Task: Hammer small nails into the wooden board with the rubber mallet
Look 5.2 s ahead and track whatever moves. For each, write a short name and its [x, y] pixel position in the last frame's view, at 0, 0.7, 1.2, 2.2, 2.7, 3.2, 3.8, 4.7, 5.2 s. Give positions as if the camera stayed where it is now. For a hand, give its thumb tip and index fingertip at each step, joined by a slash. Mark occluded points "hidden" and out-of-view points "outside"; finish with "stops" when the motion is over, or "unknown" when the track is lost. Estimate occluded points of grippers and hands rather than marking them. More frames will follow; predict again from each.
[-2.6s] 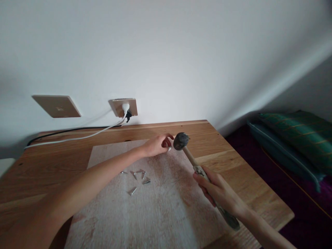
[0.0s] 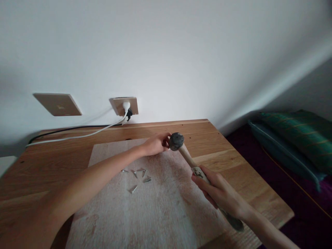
rubber mallet: [195, 167] [195, 168] [200, 174] [200, 174] [200, 174] [200, 174] [189, 166] [185, 169] [187, 169]
small silver nail: [144, 173] [144, 173] [149, 162] [159, 142] [159, 142] [162, 146] stops
left hand: [165, 149]/[172, 143] [165, 149]/[173, 143] [151, 173]/[157, 170] [160, 144]/[163, 146] [160, 145]/[161, 146] [160, 148]/[163, 147] [157, 149]/[164, 144] [156, 149]/[165, 141] [157, 149]/[165, 140]
right hand: [192, 176]/[199, 185] [192, 177]/[198, 185] [198, 182]/[204, 193] [198, 182]/[205, 195] [198, 181]/[206, 195] [197, 181]/[205, 195] [184, 174]/[192, 185] [181, 178]/[189, 188] [183, 178]/[190, 189]

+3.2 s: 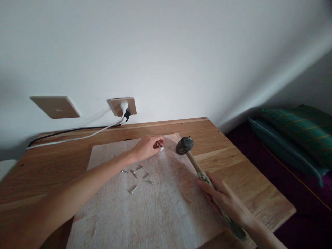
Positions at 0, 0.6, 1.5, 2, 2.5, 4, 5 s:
rubber mallet: [200, 172] [188, 165] [184, 167] [186, 168] [192, 183] [192, 182] [177, 167]
small silver nail: [139, 167] [139, 167] [139, 167] [139, 167] hidden [153, 150] [151, 147]
left hand: [159, 148]/[162, 146] [156, 148]/[163, 143] [155, 148]/[164, 140] [156, 148]/[164, 140] unknown
right hand: [197, 180]/[205, 193] [183, 173]/[191, 184] [181, 177]/[189, 187] [182, 177]/[190, 187] [188, 192]/[191, 201] [188, 191]/[193, 203] [172, 176]/[180, 185]

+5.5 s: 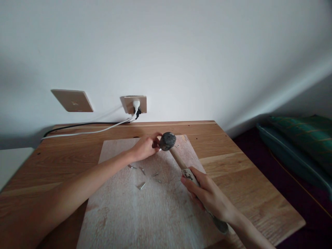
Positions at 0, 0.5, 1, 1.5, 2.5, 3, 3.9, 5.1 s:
rubber mallet: [185, 169] [186, 169] [186, 172] [196, 188] [197, 189] [196, 188] [177, 166] [189, 182]
small silver nail: [132, 167] [132, 167] [132, 167] [132, 167] [152, 147] [153, 146] [150, 146] [154, 149]
left hand: [156, 149]/[164, 140] [156, 149]/[165, 137] [157, 149]/[165, 138] [128, 168]/[133, 168] [151, 147]/[156, 151] [152, 148]/[157, 146] [148, 148]/[157, 136] [147, 153]/[148, 150]
right hand: [181, 177]/[188, 187] [181, 177]/[188, 188] [181, 181]/[189, 193] [194, 198]/[194, 206] [194, 198]/[197, 211] [193, 197]/[196, 210] [173, 175]/[182, 184] [184, 192]/[190, 201]

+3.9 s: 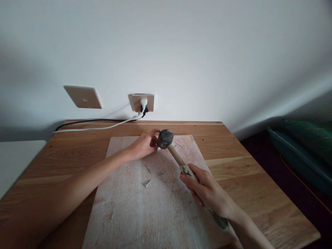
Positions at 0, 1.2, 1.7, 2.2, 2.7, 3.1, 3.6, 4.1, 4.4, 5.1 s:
rubber mallet: [184, 166] [196, 183] [197, 184] [197, 184] [197, 184] [196, 184] [196, 184] [196, 184] [188, 173] [174, 169]
small silver nail: [148, 169] [148, 169] [149, 166] [148, 145] [151, 146] [152, 146] [151, 146] [151, 146] [151, 145] [149, 145]
left hand: [154, 147]/[163, 134] [154, 151]/[154, 148] [146, 165]/[149, 169] [146, 147]/[149, 148] [149, 147]/[151, 150] [152, 147]/[154, 148] [151, 147]/[152, 148] [150, 147]/[152, 148] [149, 147]/[154, 141] [145, 148]/[153, 142]
right hand: [179, 174]/[188, 184] [191, 192]/[196, 202] [192, 192]/[198, 206] [192, 191]/[198, 205] [192, 192]/[198, 205] [192, 192]/[199, 206] [192, 192]/[198, 206] [191, 193]/[197, 207] [183, 182]/[186, 191] [169, 178]/[177, 188]

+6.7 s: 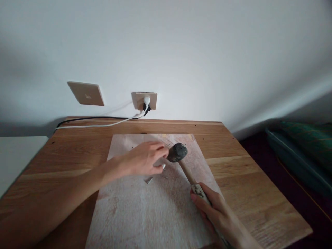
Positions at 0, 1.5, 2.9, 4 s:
rubber mallet: [195, 184] [196, 184] [174, 164] [173, 165]
left hand: [161, 163]/[163, 158] [145, 146]/[148, 147] [144, 147]/[152, 137] [143, 147]/[151, 138]
right hand: [191, 193]/[195, 205] [191, 191]/[198, 203] [163, 159]/[167, 166] [162, 159]/[166, 165]

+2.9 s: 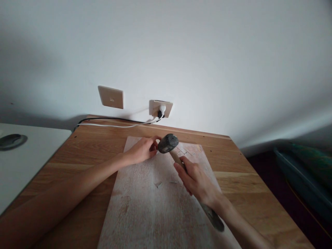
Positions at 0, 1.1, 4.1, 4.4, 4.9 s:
rubber mallet: [185, 171] [184, 172] [194, 185] [193, 182] [178, 165]
small silver nail: [158, 185] [158, 185] [150, 148] stops
left hand: [155, 151]/[163, 142] [154, 151]/[163, 143] [150, 148]/[153, 151] [150, 149]/[153, 150] [148, 149]/[156, 142]
right hand: [175, 164]/[178, 172] [174, 164]/[176, 171] [187, 180]/[189, 189] [183, 176]/[186, 185] [169, 160]/[172, 167]

